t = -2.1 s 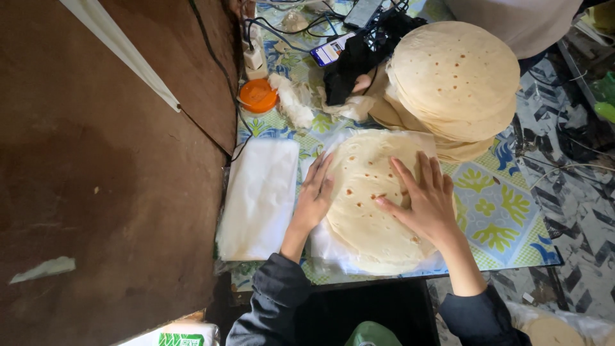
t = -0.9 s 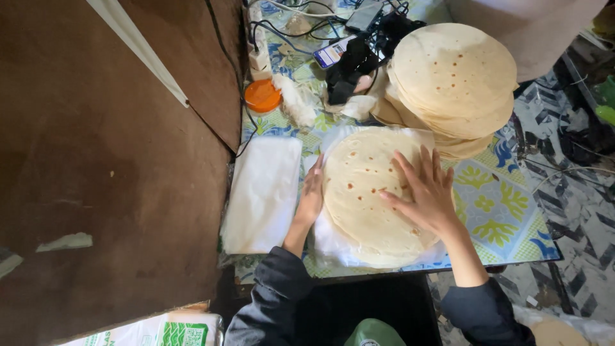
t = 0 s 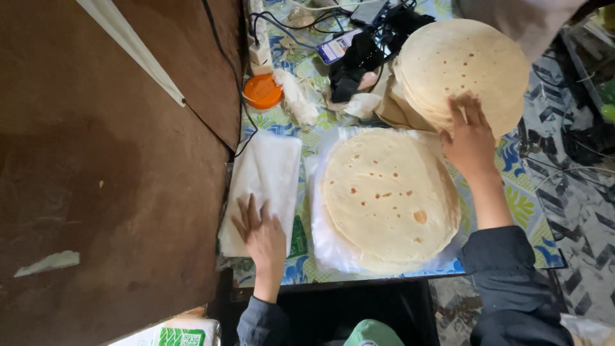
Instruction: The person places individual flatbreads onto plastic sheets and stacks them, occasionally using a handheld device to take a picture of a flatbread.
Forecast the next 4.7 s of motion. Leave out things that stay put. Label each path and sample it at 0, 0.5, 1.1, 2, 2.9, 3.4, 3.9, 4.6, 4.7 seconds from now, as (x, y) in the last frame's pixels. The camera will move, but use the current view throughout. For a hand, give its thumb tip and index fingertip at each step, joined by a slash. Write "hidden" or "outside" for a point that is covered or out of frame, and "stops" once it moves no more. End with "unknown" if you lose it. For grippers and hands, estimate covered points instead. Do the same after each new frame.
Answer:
clear plastic sheet: (263, 192) (266, 195) (263, 199) (262, 200) (276, 197) (296, 195) (298, 200) (377, 153) (378, 178)
left hand: (273, 214)/(254, 200) (271, 209)/(249, 192) (268, 197)/(267, 190) (289, 210)/(267, 196) (291, 208)/(287, 207) (284, 208)/(279, 207) (292, 202)/(282, 192) (291, 204)/(292, 193) (294, 196)/(298, 189)
right hand: (441, 129)/(450, 98) (350, 170)/(347, 143) (280, 199)/(285, 185) (281, 201)/(280, 195) (299, 193)/(298, 185) (299, 195)/(313, 192) (290, 193)/(296, 187) (459, 153)/(448, 130) (468, 170)/(461, 152)

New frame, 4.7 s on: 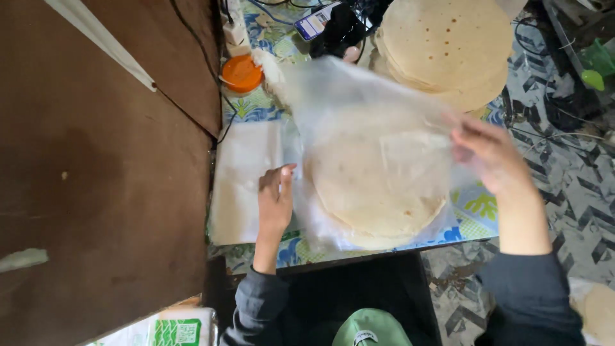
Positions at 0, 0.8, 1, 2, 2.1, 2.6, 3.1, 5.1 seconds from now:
clear plastic sheet: (370, 149) (420, 121) (385, 146) (377, 155) stops
flatbread with brown scorch spots: (446, 40) (446, 40) (446, 40) (446, 40) (446, 40) (446, 40) (450, 25) outside
left hand: (287, 173)/(290, 166) (321, 141)/(321, 122) (314, 168)/(304, 129) (314, 213)/(313, 193) (314, 210)/(308, 189) (277, 169)/(268, 157) (274, 171)/(256, 153) (408, 201)/(397, 161)
right hand: (458, 132)/(450, 115) (466, 152)/(490, 85) (452, 164)/(463, 114) (444, 205)/(448, 162) (445, 203)/(451, 161) (449, 198)/(462, 154) (444, 104)/(440, 79) (556, 2)/outside

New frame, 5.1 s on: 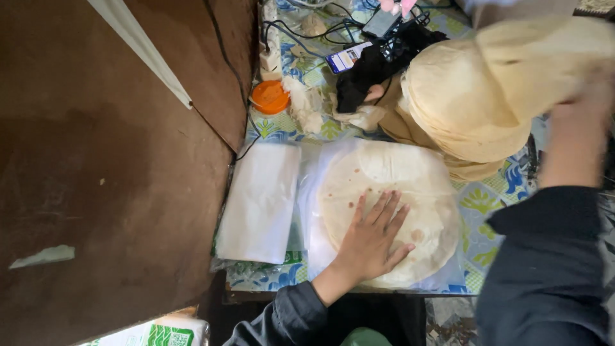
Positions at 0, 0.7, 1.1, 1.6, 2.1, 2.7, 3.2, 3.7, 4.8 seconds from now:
flatbread with brown scorch spots: (543, 62) (457, 155) (390, 228) (382, 220) (377, 214) stops
small stack of flatbreads: hidden hidden (464, 94) (464, 94) (464, 94) (463, 92) (467, 89) (469, 90) (478, 79)
left hand: (411, 248)/(405, 206) (400, 249)/(387, 228) (314, 192)/(336, 180) (328, 201)/(314, 164) (325, 201)/(303, 181) (399, 257)/(395, 219) (402, 254)/(399, 214) stops

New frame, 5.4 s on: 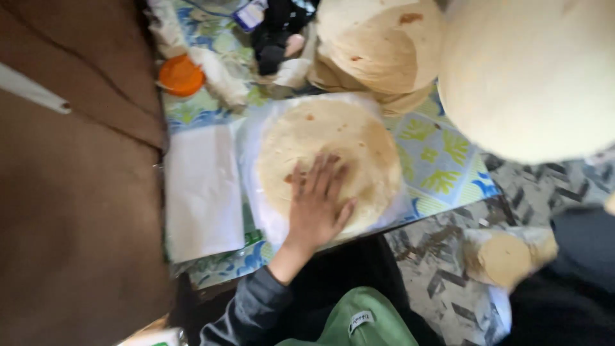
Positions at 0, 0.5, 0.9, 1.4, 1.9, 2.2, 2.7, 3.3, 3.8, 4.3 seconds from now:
small stack of flatbreads: (533, 72) (475, 179) (469, 184) stops
clear plastic sheet: (204, 190) (204, 190) (204, 190) (204, 190) (207, 187) (274, 161) (345, 176) (336, 148) (335, 164) (335, 166)
left hand: (356, 202)/(346, 167) (356, 200)/(336, 169) (328, 202)/(313, 172) (274, 218)/(272, 213) (220, 218)/(223, 211) (307, 228)/(306, 212) (268, 211)/(293, 181) (268, 132)/(271, 138) (271, 175)/(268, 176) (277, 206)/(278, 206)
right hand: (572, 10)/(579, 3) (531, 171)/(538, 175) (455, 161)/(477, 143) (297, 183)/(292, 143) (309, 184)/(302, 149) (304, 192)/(276, 165) (364, 229)/(337, 150) (404, 135)/(422, 97) (398, 160)/(412, 120) (398, 178)/(393, 153)

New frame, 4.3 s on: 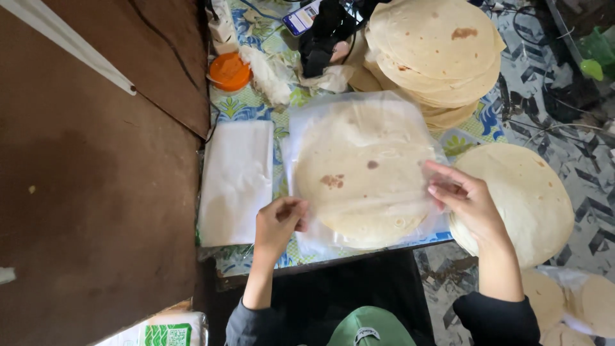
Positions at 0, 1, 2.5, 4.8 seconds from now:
plain pale flatbread: (513, 204) (513, 204) (508, 207) (443, 215)
left hand: (304, 204)/(304, 204) (349, 178)/(327, 145) (259, 200)/(255, 181) (353, 215)/(360, 204)
right hand: (431, 191)/(428, 165) (383, 168)/(396, 133) (450, 195)/(461, 178) unknown

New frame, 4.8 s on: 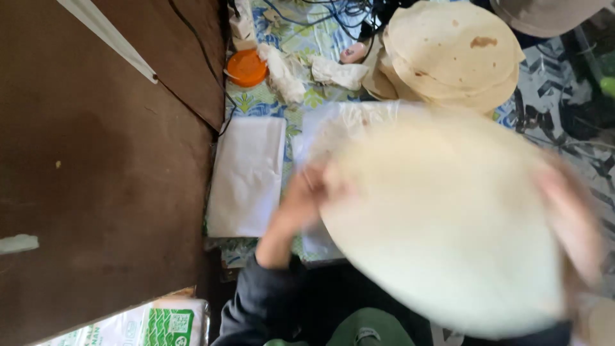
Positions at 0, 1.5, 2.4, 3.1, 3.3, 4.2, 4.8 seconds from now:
plain pale flatbread: (444, 219) (384, 172) (377, 177) stops
clear plastic sheet: (246, 177) (246, 177) (246, 177) (248, 179) (258, 184) (267, 188) (256, 182)
left hand: (355, 215)/(362, 206) (322, 166)/(314, 146) (268, 201)/(240, 187) (273, 193)/(260, 187) (292, 191)/(286, 176) (279, 211)/(273, 193) (266, 203)/(238, 184)

